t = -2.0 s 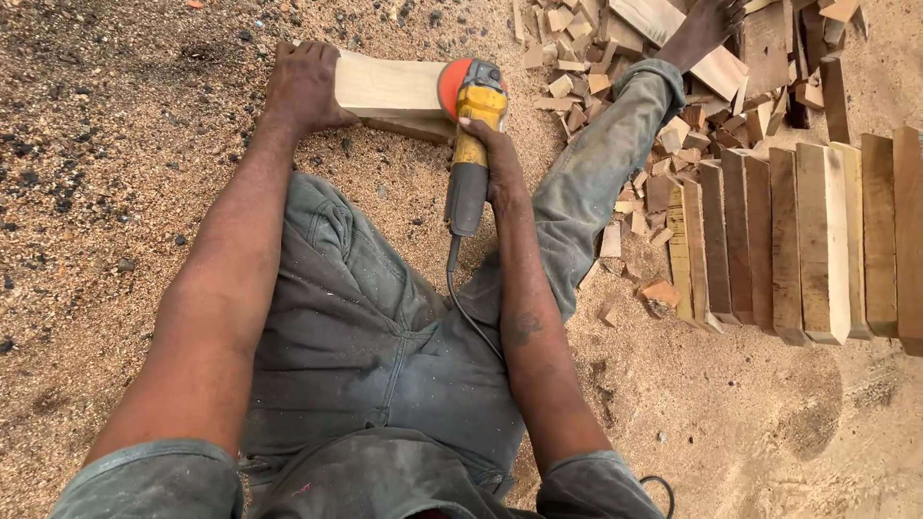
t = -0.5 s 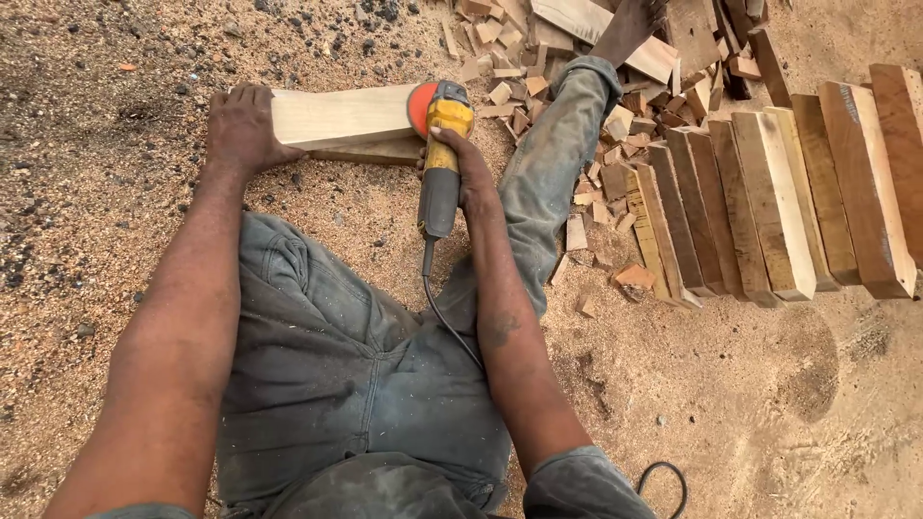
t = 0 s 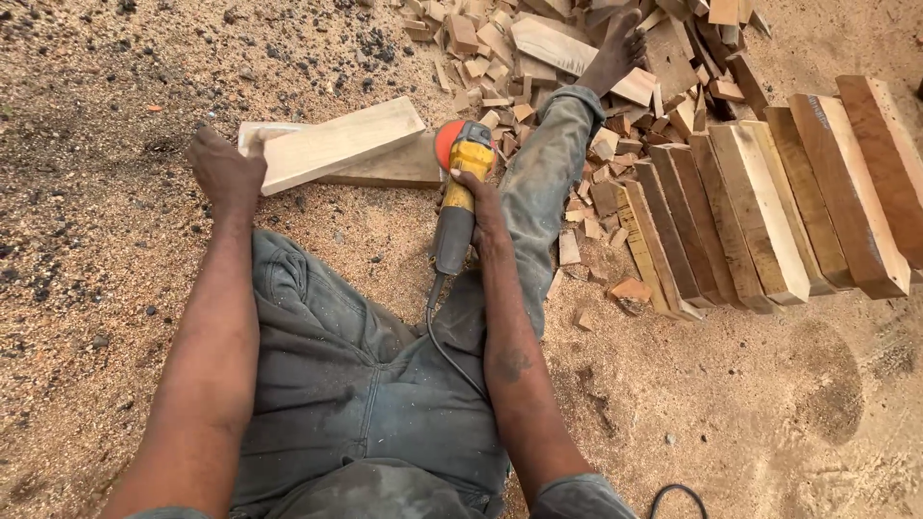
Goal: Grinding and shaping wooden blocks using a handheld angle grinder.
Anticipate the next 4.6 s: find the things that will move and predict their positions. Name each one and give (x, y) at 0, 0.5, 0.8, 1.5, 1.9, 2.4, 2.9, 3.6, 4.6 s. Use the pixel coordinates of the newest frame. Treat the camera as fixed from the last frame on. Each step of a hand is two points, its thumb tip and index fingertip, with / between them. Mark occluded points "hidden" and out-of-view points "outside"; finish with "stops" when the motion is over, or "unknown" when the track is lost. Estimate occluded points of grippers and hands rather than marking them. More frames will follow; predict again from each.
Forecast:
yellow angle grinder with orange disc: (463, 190) (457, 185) (436, 193) (324, 196) (369, 197) (422, 191) (472, 190) (478, 190) (420, 198)
wooden block with pointed end: (335, 146) (338, 148) (335, 156) (366, 159) (346, 158) (335, 157) (347, 158) (346, 167) (342, 175)
left hand: (280, 146)/(223, 138) (280, 163)/(245, 138) (292, 179)/(272, 144) (300, 181)/(278, 148) (291, 180)/(271, 149) (288, 182)/(267, 149) (287, 184)/(266, 151) (296, 212)/(266, 141) (314, 214)/(283, 155)
right hand: (453, 174)/(448, 175) (450, 173)/(444, 169) (426, 176)/(422, 177) (301, 184)/(307, 185) (355, 182)/(358, 183) (408, 175)/(406, 183) (462, 171)/(460, 176) (472, 176)/(466, 177) (406, 187)/(403, 192)

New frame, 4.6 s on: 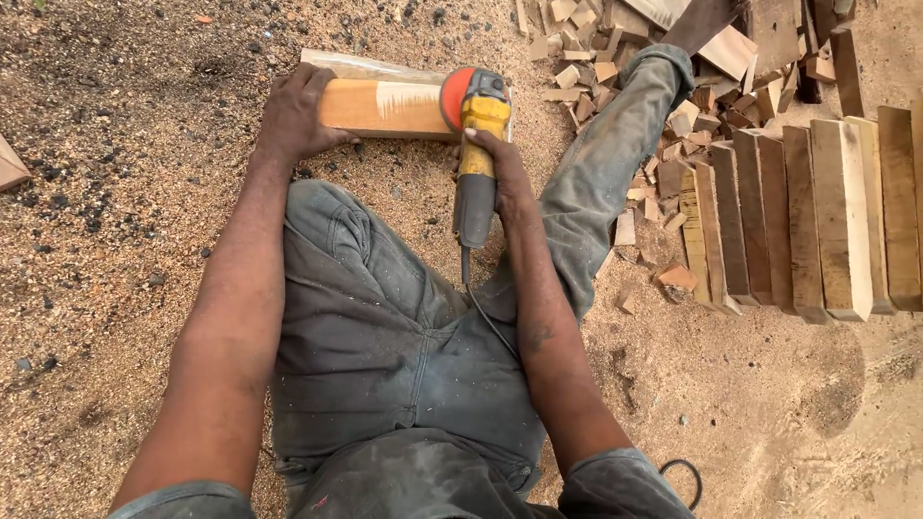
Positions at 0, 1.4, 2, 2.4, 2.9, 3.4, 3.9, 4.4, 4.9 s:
yellow angle grinder with orange disc: (479, 148) (494, 162) (493, 168) (448, 165) (496, 156) (487, 185) (506, 179) (513, 175) (496, 138)
left hand: (358, 147)/(332, 76) (354, 142)/(328, 76) (353, 142)/(325, 74) (353, 139)/(326, 72) (353, 138)/(323, 67) (346, 130)/(316, 61) (413, 196)/(373, 171) (367, 130)/(358, 55) (366, 148)/(337, 68)
right hand: (466, 135)/(460, 139) (485, 148)/(476, 155) (484, 153)/(477, 161) (441, 154)/(439, 154) (490, 137)/(481, 143) (483, 166)/(474, 170) (501, 168)/(494, 163) (506, 160)/(498, 160) (486, 117)/(478, 125)

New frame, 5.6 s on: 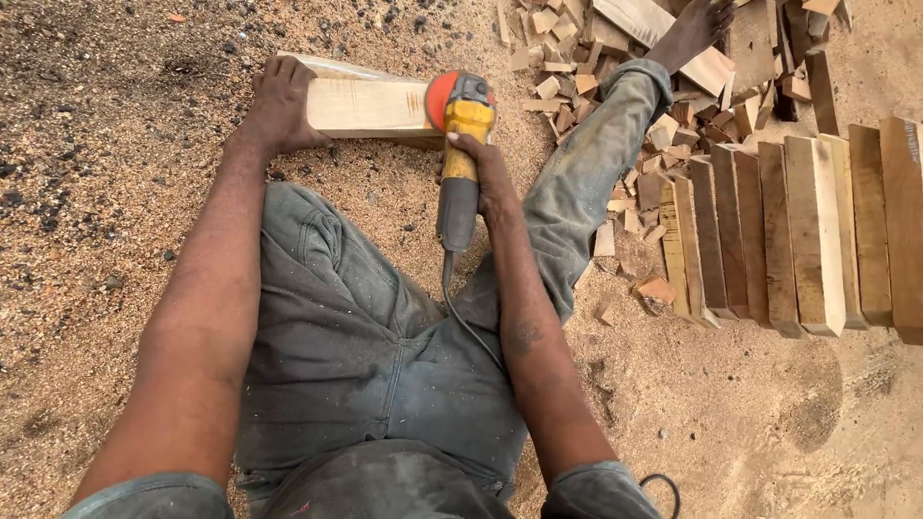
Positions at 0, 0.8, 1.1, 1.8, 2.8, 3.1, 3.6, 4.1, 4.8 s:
yellow angle grinder with orange disc: (463, 153) (462, 165) (471, 158) (467, 173) (437, 142) (352, 129) (410, 142) (498, 168) (504, 161)
wooden block with pointed end: (372, 107) (376, 110) (376, 108) (384, 109) (356, 101) (357, 101) (352, 97) (382, 102) (325, 90)
left hand: (328, 149)/(313, 75) (322, 147)/(309, 74) (318, 149)/(304, 76) (316, 144)/(303, 71) (212, 69)/(275, 106) (201, 76)/(278, 108) (264, 84)/(281, 105) (275, 102)/(274, 107) (357, 111)/(358, 63)
right hand: (456, 136)/(453, 141) (452, 151)/(447, 155) (465, 139)/(458, 143) (461, 155)/(454, 162) (424, 129)/(422, 131) (333, 118)/(335, 122) (400, 126)/(398, 132) (492, 149)/(484, 156) (503, 153)/(493, 147)

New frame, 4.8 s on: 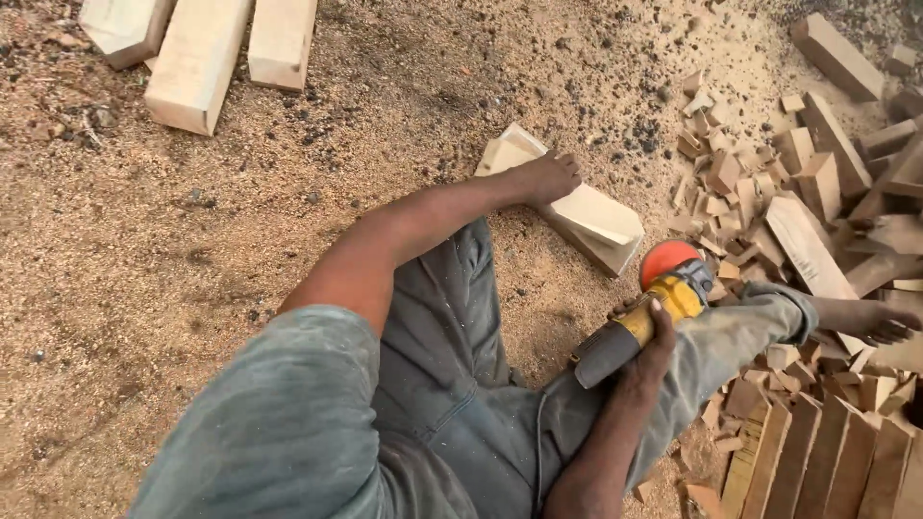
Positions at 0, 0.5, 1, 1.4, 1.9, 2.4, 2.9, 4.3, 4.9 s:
yellow angle grinder with orange disc: (649, 311) (637, 306) (605, 300) (579, 293) (622, 299) (633, 336) (651, 343) (624, 305) (572, 278)
wooden block with pointed end: (565, 190) hidden hidden hidden hidden (290, 178) hidden hidden hidden
wooden block with pointed end and orange face: outside outside outside outside outside (727, 335) (558, 225) (548, 217) (569, 227)
left hand: (544, 211)/(567, 181) (419, 80)/(431, 14) (868, 496)/outside outside outside (696, 163)/(721, 112) (495, 213)/(510, 183) (502, 218)/(520, 179) (503, 217)/(518, 180)
right hand: (654, 305)/(643, 295) (643, 294)/(637, 287) (625, 292)/(617, 281) (652, 338)/(642, 327) (646, 307)/(638, 294) (638, 325)/(626, 314) (660, 332)/(645, 320) (633, 283)/(614, 287) (576, 258)/(567, 260)

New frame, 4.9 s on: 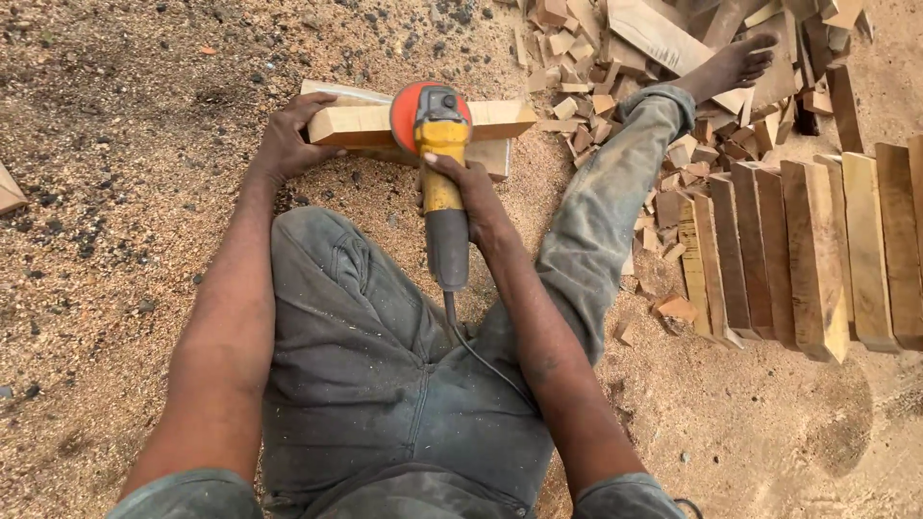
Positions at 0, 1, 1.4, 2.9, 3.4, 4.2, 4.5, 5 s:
yellow angle grinder with orange disc: (441, 177) (544, 179) (538, 178) (434, 173) (457, 177) (424, 173) (484, 145) (507, 171)
wooden block with pointed end and orange face: (418, 123) (408, 125) (418, 124) (392, 126) (397, 127) (394, 127) (389, 124) (386, 105)
left hand: (348, 153)/(337, 105) (334, 153)/(323, 104) (349, 127)/(318, 121) (294, 96)/(286, 129) (298, 100)/(289, 131) (302, 93)/(291, 124) (296, 92)/(283, 121) (284, 89)/(275, 108)
right hand: (431, 158)/(428, 162) (546, 155)/(532, 164) (539, 159)/(528, 158) (418, 166)/(418, 163) (443, 168)/(444, 164) (408, 168)/(407, 169) (476, 125)/(468, 131) (500, 153)/(497, 152)

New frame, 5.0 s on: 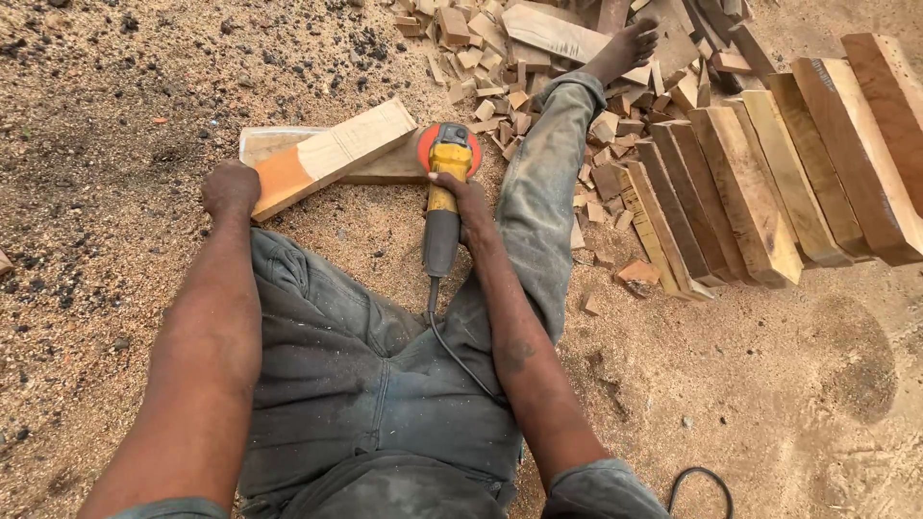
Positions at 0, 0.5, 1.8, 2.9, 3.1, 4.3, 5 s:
yellow angle grinder with orange disc: (446, 193) (465, 183) (437, 189) (415, 209) (454, 196) (440, 208) (456, 204)
wooden block with pointed end and orange face: (329, 157) (342, 155) (353, 168) (356, 165) (358, 166) (348, 149) (342, 168)
left hand: (235, 163)/(232, 181) (322, 196)/(318, 152) (325, 207)/(297, 146) (324, 204)/(300, 144) (323, 207)/(298, 146) (326, 189)/(270, 143) (282, 184)/(256, 157)
right hand: (433, 178)/(434, 178) (459, 169)/(455, 171) (426, 171)/(423, 181) (403, 200)/(405, 199) (443, 183)/(441, 188) (429, 188)/(430, 188) (448, 188)/(441, 185)

